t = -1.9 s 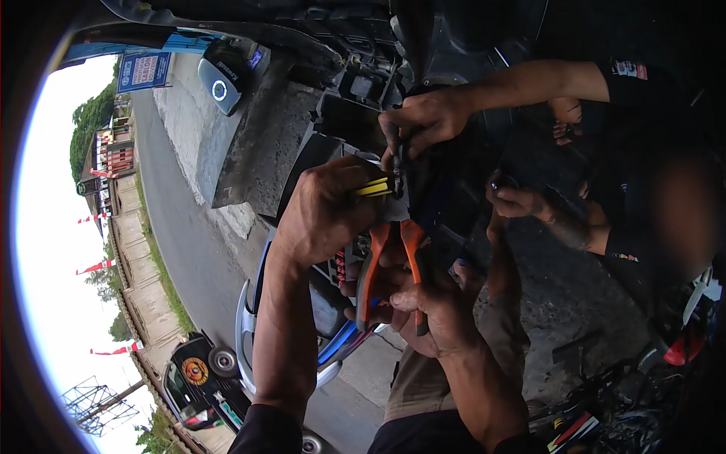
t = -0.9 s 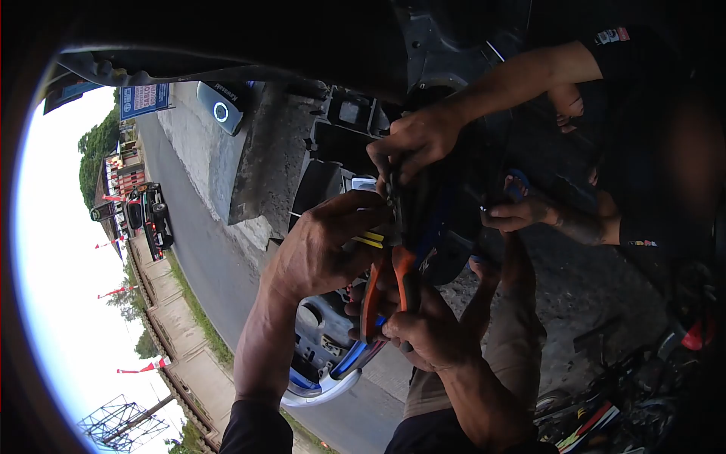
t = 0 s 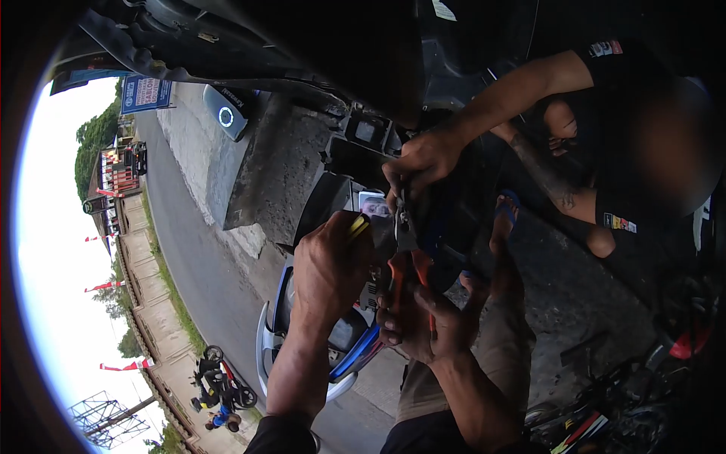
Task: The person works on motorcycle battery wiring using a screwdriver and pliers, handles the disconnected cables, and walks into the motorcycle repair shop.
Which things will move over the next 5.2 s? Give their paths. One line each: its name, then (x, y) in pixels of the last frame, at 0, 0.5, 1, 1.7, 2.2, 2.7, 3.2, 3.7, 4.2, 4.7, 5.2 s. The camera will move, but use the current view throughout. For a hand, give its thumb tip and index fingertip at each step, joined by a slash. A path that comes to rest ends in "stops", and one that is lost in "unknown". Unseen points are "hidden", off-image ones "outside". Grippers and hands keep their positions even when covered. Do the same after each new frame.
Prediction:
orange-handled pliers: (410, 264) (411, 278) (412, 282) (398, 287) (408, 289) (405, 289) (391, 292) (391, 288) (380, 289) stops
yellow and black screwdriver: (358, 227) (377, 232) (398, 248) (383, 205) (422, 183) (433, 179) stops
left hand: (369, 231)/(365, 226) (388, 246)/(375, 246) (409, 261)/(392, 250) (408, 237)/(391, 208) (431, 208)/(422, 179) (434, 207)/(414, 190) (426, 206)/(411, 199) (421, 205)/(415, 197) (424, 204)/(414, 196) (412, 206)/(418, 194) (414, 206)/(418, 190)
right hand: (416, 298)/(390, 266) (433, 273)/(382, 268) (427, 269)/(385, 271) (407, 320)/(374, 290) (422, 322)/(387, 297) (419, 327)/(386, 299) (419, 322)/(380, 301) (410, 325)/(380, 298) (398, 327)/(372, 296) stops

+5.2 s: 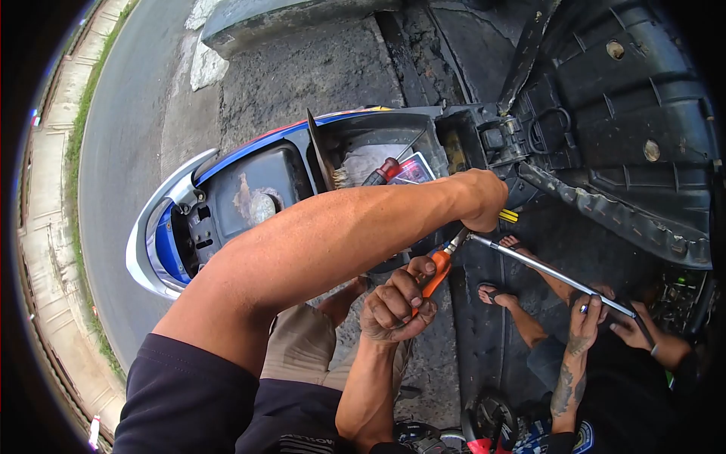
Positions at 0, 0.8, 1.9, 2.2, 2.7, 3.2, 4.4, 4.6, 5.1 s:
orange-handled pliers: (440, 262) (441, 261) (441, 261) (441, 261) (442, 263) (446, 265) (455, 271) (456, 272) (463, 272)
yellow and black screwdriver: (507, 216) (506, 217) (506, 216) (506, 215) (504, 216) (316, 203) (436, 258) (421, 268) (380, 229)
left hand: (481, 219)/(481, 207) (482, 220)/(477, 208) (482, 218)/(480, 208) (484, 223)/(476, 209) (488, 229)/(479, 212) (348, 207)/(345, 218) (443, 264)/(446, 274) (430, 272)/(423, 277) (392, 238)/(386, 231)
right hand: (430, 303)/(433, 267) (430, 305)/(434, 269) (433, 302)/(433, 270) (433, 303)/(433, 271) (437, 308)/(434, 272) (442, 306)/(434, 275) (460, 302)/(434, 284) (464, 301)/(439, 286) (471, 300)/(443, 286)

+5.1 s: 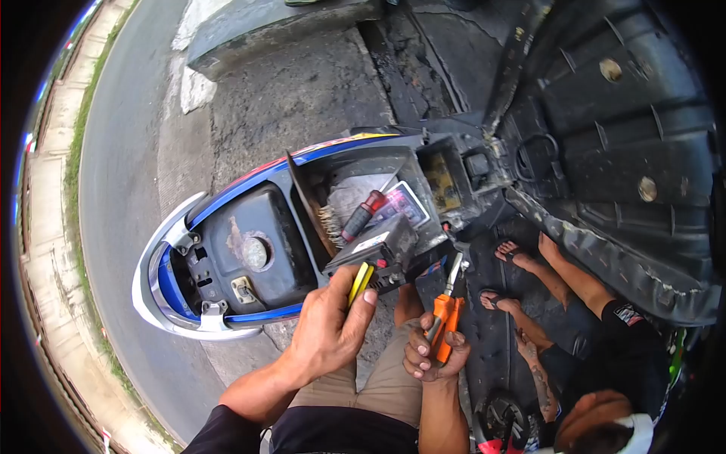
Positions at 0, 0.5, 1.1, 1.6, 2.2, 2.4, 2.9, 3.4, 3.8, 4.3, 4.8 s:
orange-handled pliers: (448, 308) (450, 306) (453, 307) (443, 309) (429, 298) (420, 301) stops
yellow and black screwdriver: (361, 281) (440, 275) hidden hidden hidden hidden hidden hidden hidden hidden hidden
left hand: (371, 291)/(367, 281) (447, 283)/(443, 278) (455, 250)/(475, 271) (449, 334)/(442, 338) (436, 317)/(436, 319) (423, 321)/(423, 321) (423, 319)/(429, 312) (425, 322)/(425, 318) (424, 324)/(428, 320) (423, 322)/(431, 315) (418, 318)/(421, 308)
right hand: (457, 333)/(429, 322) (464, 334)/(432, 323) (467, 329)/(436, 325) (471, 318)/(434, 301) (440, 313)/(435, 332) (475, 280)/(478, 270) (459, 263)/(454, 255) (454, 264)/(453, 259) (456, 262)/(454, 257) (456, 263)/(456, 260) (451, 288)/(456, 272)

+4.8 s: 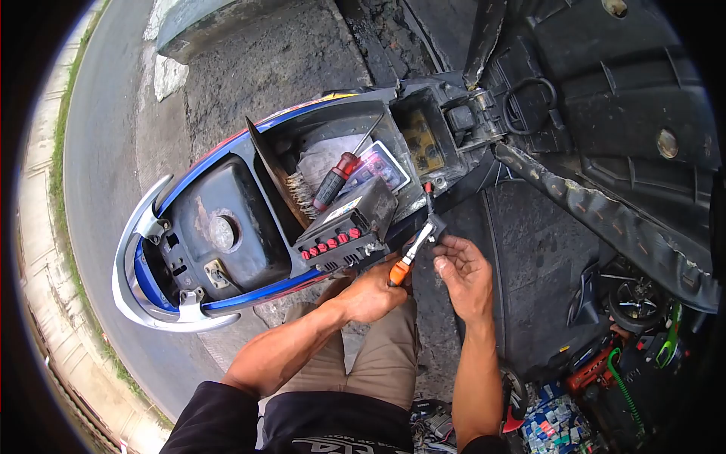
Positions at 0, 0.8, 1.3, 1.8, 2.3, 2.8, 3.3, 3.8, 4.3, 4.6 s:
orange-handled pliers: (400, 271) (392, 271) (390, 267) (378, 263) (373, 253) (377, 254) (381, 254) (385, 255) (379, 249) (389, 254)
left hand: (402, 293)/(405, 281) (391, 303)/(403, 293) (388, 299)/(395, 283) (384, 280)/(387, 272) (392, 234)/(378, 271) (419, 262)/(400, 304) (425, 254)/(409, 291) (407, 230)/(399, 266) (407, 241)/(390, 253) (407, 228)/(391, 272)
right hand: (437, 258)/(443, 240) (428, 236)/(440, 225) (439, 321)/(443, 318) (396, 389)/(394, 387) (418, 382)/(410, 383) (431, 405)/(435, 404) (416, 404)/(418, 403) (435, 390)/(436, 385) (449, 404)/(448, 402) (499, 424)/(490, 422)

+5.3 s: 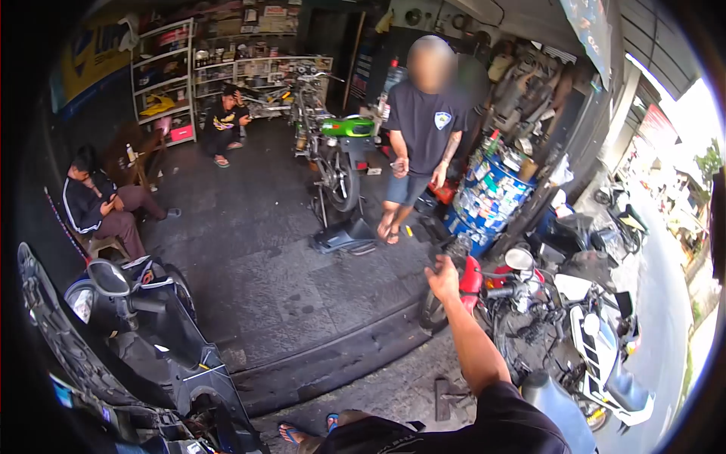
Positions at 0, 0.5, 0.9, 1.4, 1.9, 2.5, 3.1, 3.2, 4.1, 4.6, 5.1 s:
red and black handled pliers: (400, 169) (388, 256) (310, 355) (244, 444) (224, 437) (223, 433) (228, 427) (226, 426) (226, 432) (233, 432) (233, 418)
left hand: (216, 446)/outside (214, 451)/outside outside outside outside outside outside/(237, 451) outside/(235, 451) stops
right hand: (428, 269)/(440, 257) (376, 266)/(377, 245) (309, 375)/(309, 368) (255, 446)/(249, 442) (225, 435)/(225, 441) (222, 434)/(225, 437) (228, 429)/(226, 428) (225, 427)/(222, 426) (215, 434)/(230, 445) (223, 438)/(235, 446) (220, 429)/(230, 425)

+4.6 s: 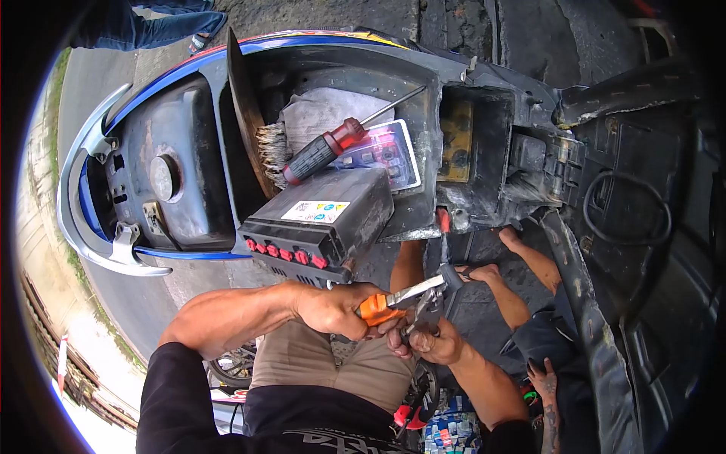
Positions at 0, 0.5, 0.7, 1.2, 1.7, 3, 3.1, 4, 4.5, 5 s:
orange-handled pliers: (378, 308) (376, 299) (377, 298) (378, 300) (368, 287) (385, 299) (385, 302) hidden hidden hidden
red and black handled pliers: (421, 313) (449, 313) (485, 300) (440, 336) (434, 345) (401, 304) (405, 300) hidden hidden hidden
battery cable with black terminal boot: (450, 276) (451, 278) (454, 280) (448, 267) (423, 249) (393, 190) (393, 190) (422, 267) (450, 258) (460, 256)
left hand: (368, 338)/(381, 334) (362, 316)/(381, 313) (361, 317)/(378, 310) (374, 334)/(391, 321) (367, 314)/(393, 292) (379, 316)/(369, 286) (381, 323)/(379, 289) (369, 273)/(392, 278) (422, 271)/(439, 233) (432, 261)/(450, 226)
right hand: (416, 339)/(388, 329) (441, 330)/(439, 328) (470, 314)/(475, 300) (439, 346)/(450, 325) (434, 352)/(450, 334) (397, 301)/(387, 300) (393, 299)/(386, 299) (380, 267)/(452, 235) (468, 275)/(472, 245) (464, 275)/(481, 243)

